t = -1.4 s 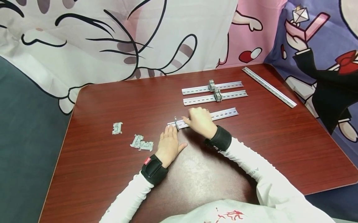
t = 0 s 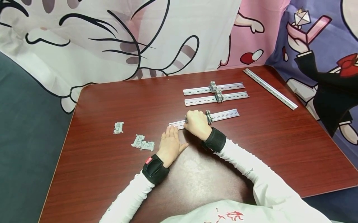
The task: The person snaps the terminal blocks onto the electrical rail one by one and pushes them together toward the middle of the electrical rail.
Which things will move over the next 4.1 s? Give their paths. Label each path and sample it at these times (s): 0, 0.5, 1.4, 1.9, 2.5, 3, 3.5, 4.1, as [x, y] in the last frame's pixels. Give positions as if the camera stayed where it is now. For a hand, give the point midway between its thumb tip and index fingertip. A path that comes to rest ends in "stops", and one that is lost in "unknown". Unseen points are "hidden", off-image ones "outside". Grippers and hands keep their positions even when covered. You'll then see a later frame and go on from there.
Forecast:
gray terminal block: [186, 120] [193, 117] [201, 116] [204, 115] [206, 114] [206, 115] [208, 117] [215, 116]
pair of gray terminal blocks: [209, 116] [209, 116] [209, 116] [209, 116] [209, 116] [209, 116] [209, 116] [217, 115]
right hand: [184, 124] [192, 122] [200, 120] [204, 119] [205, 117] [206, 120] [211, 118] [225, 119]

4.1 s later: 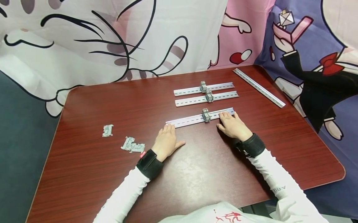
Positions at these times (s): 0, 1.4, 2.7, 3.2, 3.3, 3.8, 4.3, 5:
slotted metal DIN rail: [200, 118] [209, 109] stops
slotted metal DIN rail: [258, 87] [258, 87] [263, 86] [263, 87] [264, 88] [270, 97] [269, 104] [263, 121]
gray terminal block: [205, 116] [214, 107] stops
pair of gray terminal blocks: [207, 115] [217, 106] stops
left hand: [175, 133] [184, 122] [254, 90] [255, 96] [256, 98] [261, 106] [260, 115] [252, 133]
right hand: [215, 119] [229, 105] [263, 102] [264, 104] [265, 106] [268, 118] [265, 130] [240, 152]

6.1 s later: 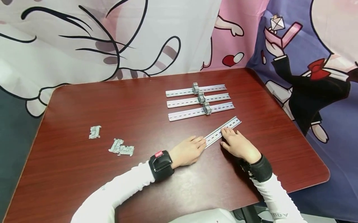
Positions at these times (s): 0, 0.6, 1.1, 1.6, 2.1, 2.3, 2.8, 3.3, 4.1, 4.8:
slotted metal DIN rail: [214, 136] [187, 136] [176, 135] stops
gray terminal block: [116, 146] [116, 146] [116, 146] [116, 146] [116, 146] [115, 147] [117, 146] [117, 147] [124, 128] [155, 134]
left hand: [199, 149] [161, 150] [153, 148] [157, 153] [153, 157] [153, 157] [154, 156] [154, 156] [153, 155] [147, 153]
right hand: [217, 136] [200, 140] [192, 140] [179, 138] [108, 145] [110, 147] [113, 146] [116, 146] [121, 127] [148, 132]

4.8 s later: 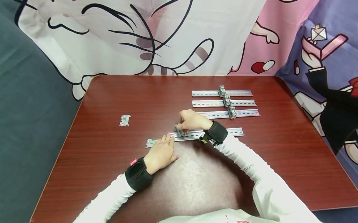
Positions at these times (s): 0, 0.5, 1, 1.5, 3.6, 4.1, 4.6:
gray terminal block: [179, 130] [178, 138] [177, 134] [175, 134] hidden hidden [175, 136]
right hand: [175, 127] [173, 135] [172, 138] [171, 139] unknown

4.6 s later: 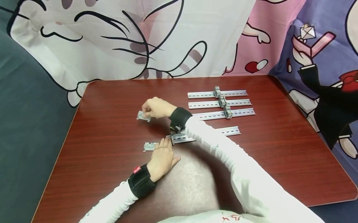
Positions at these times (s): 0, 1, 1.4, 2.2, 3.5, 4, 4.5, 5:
gray terminal block: [150, 147] [150, 147] [150, 147] [150, 147] [148, 147] [149, 147] [149, 147] [166, 122]
left hand: [170, 149] [170, 149] [171, 149] [171, 149] [171, 157] [172, 156] [172, 154] [172, 148]

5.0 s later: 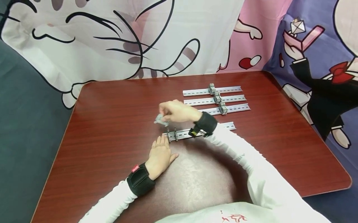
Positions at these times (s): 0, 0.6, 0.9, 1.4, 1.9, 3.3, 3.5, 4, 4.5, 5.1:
gray terminal block: [161, 120] [217, 126] [217, 127] [215, 127] [215, 127] [209, 126] [208, 126] [205, 126] stops
right hand: [159, 120] [214, 126] [216, 126] [214, 127] [214, 128] [209, 131] [207, 132] [205, 132] [203, 133] [197, 129]

